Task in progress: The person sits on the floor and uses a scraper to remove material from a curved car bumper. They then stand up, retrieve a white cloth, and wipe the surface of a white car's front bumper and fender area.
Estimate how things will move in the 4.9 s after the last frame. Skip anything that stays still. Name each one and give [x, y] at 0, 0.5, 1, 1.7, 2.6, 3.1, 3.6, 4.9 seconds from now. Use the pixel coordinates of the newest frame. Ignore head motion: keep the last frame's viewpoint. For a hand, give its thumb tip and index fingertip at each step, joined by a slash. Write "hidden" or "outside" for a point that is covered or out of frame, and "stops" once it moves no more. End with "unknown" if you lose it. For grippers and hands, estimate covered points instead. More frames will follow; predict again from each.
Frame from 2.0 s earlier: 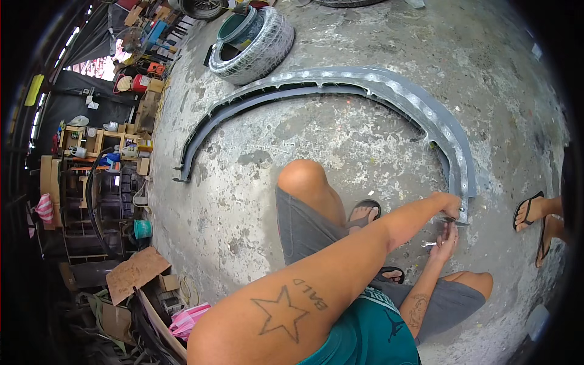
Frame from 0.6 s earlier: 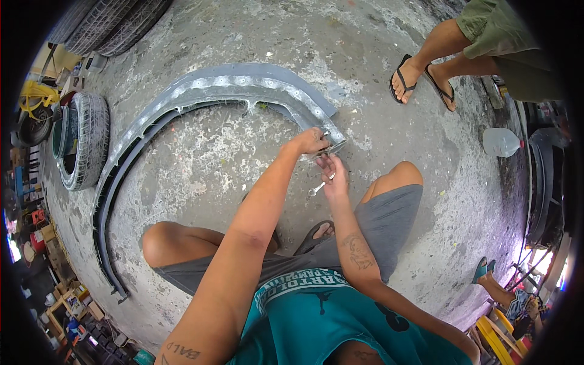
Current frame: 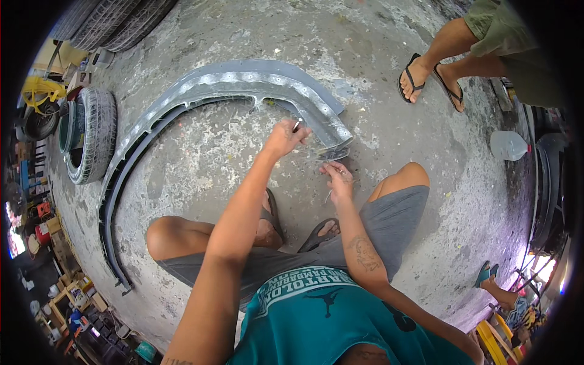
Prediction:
small silver wrench: [328, 194] [309, 167] [274, 122] [272, 106] [285, 114] [301, 115] [320, 121] [321, 136]
small metal socket tool: [297, 126] [202, 149] [193, 120] [183, 74] [209, 59] [229, 64] [255, 65] [273, 75]
left hand: [309, 131]/[300, 139] [218, 144]/[210, 151] [225, 120]/[218, 128] [193, 79]/[190, 94] [227, 80]/[221, 82] [249, 76]/[243, 89] [265, 83]/[260, 91] [283, 94]/[276, 93]
right hand: [326, 165]/[329, 164] [266, 177]/[264, 172] [251, 121]/[251, 116] [261, 68]/[254, 63] [269, 65]/[266, 67] [285, 79]/[286, 73] [304, 82]/[302, 78] [308, 93]/[305, 92]

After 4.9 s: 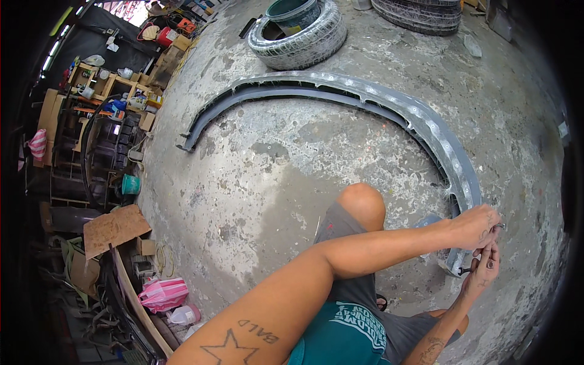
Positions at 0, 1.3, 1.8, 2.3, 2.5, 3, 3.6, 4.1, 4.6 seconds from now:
curved gray bumper mold with white-spotted flange: [370, 91] [370, 91] [428, 124] [405, 97] [368, 89] [376, 90] [345, 85] [344, 89] [349, 86]
small silver wrench: [467, 270] [467, 275] [466, 301] hidden hidden hidden hidden hidden hidden
small metal socket tool: [499, 225] [496, 223] [497, 197] [498, 215] [499, 222] [500, 222] [468, 234] hidden hidden
left hand: [492, 241]/[489, 233] [493, 236]/[487, 231] [497, 219]/[487, 214] [486, 231]/[482, 225] [486, 237]/[480, 231] [493, 230]/[490, 218] [458, 244]/[458, 224] [417, 274]/[416, 268] [397, 243]/[402, 231]
right hand: [489, 245]/[488, 240] [488, 250]/[488, 244] [449, 279]/[453, 275] [482, 252]/[484, 249] [476, 267]/[479, 263] [447, 279]/[452, 274] [459, 229]/[465, 221] [453, 238]/[465, 216] [455, 235]/[467, 215]

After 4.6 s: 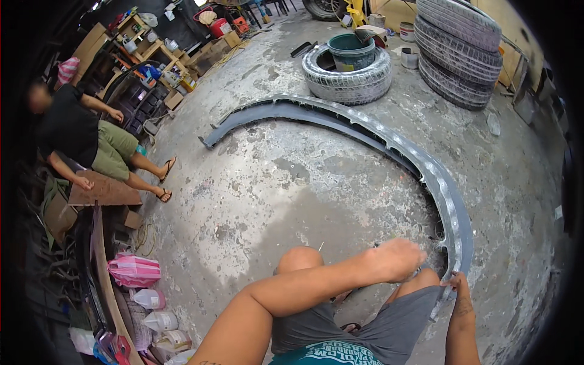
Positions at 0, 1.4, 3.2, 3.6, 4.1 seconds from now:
curved gray bumper mold with white-spotted flange: [383, 133] [387, 137] [348, 119] [354, 125] [363, 125]
left hand: [406, 269]/[411, 260] [413, 287]/[417, 278] [417, 282]/[417, 275] [415, 290]/[414, 282] [409, 287]/[412, 281]

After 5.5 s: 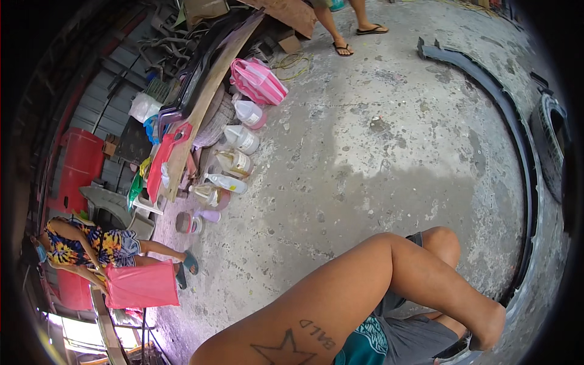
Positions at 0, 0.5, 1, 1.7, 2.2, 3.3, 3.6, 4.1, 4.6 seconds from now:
curved gray bumper mold with white-spotted flange: [529, 141] [538, 191] [524, 280] [534, 206] stops
small metal socket tool: hidden hidden hidden [440, 322] [442, 231] [368, 39] [350, 17] [386, 1] outside
left hand: [468, 344]/[470, 341] [454, 353]/[458, 352] [464, 352]/[470, 348] [435, 330]/[436, 322] [436, 243]/[435, 225] [337, 45]/[331, 54] [354, 18]/[347, 28] [321, 30]/[317, 37] outside
right hand: [449, 345]/[454, 350] [446, 357]/[449, 362] [424, 352]/[438, 361] [444, 361]/[435, 360] outside [450, 269]/[437, 279] [507, 83]/[502, 101] [471, 21]/[467, 34] outside

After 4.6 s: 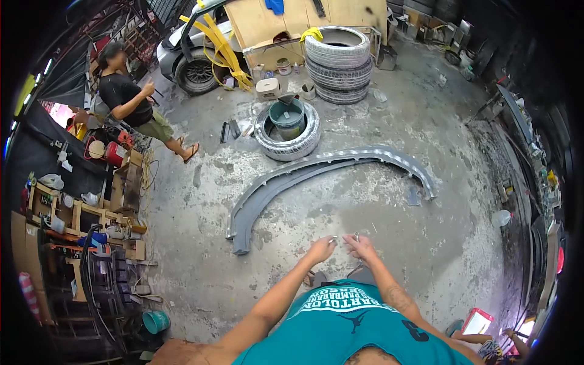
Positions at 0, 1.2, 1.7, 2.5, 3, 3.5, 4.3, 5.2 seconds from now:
curved gray bumper mold with white-spotted flange: [333, 157] [333, 157] [333, 157] [385, 163] [394, 163] [396, 193] [387, 168] [362, 184]
small silver wrench: [358, 239] [468, 232] [481, 231] hidden hidden [449, 218] hidden [439, 171]
left hand: [335, 244]/[334, 242] [414, 173]/[414, 177] [434, 187]/[428, 191] [426, 189]/[421, 194] [448, 191]/[439, 200] [452, 218]/[443, 224] [447, 248]/[437, 256] [438, 204]/[431, 206]
right hand: [346, 239]/[345, 242] [477, 217]/[474, 220] [478, 217]/[478, 223] [471, 249]/[473, 252] [450, 197]/[449, 206] [438, 207]/[435, 215] [438, 210]/[436, 211] [436, 177]/[433, 171]

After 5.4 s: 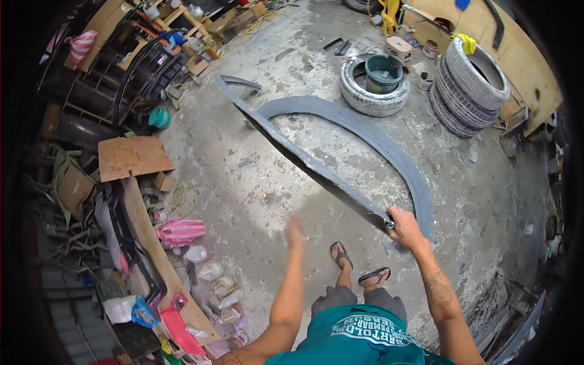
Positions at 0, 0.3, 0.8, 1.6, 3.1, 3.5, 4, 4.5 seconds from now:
curved gray bumper mold with white-spotted flange: [306, 162] [296, 208] [297, 231] [315, 224] [218, 163] stops
small silver wrench: [391, 224] [383, 230] [403, 241] hidden [370, 201] [282, 102] [242, 81] [215, 68]
left hand: [300, 217]/[301, 216] [258, 185]/[266, 187] [290, 228]/[297, 227] [334, 241]/[338, 248] [254, 234]/[257, 232] [233, 214]/[236, 217] [204, 153]/[205, 154] [171, 185]/[172, 186]
right hand: [389, 225]/[390, 215] [386, 229]/[385, 218] [407, 244]/[403, 232] [416, 245]/[410, 235] [363, 194]/[364, 201] [278, 102]/[279, 105] [289, 83]/[294, 87] [209, 72]/[212, 75]

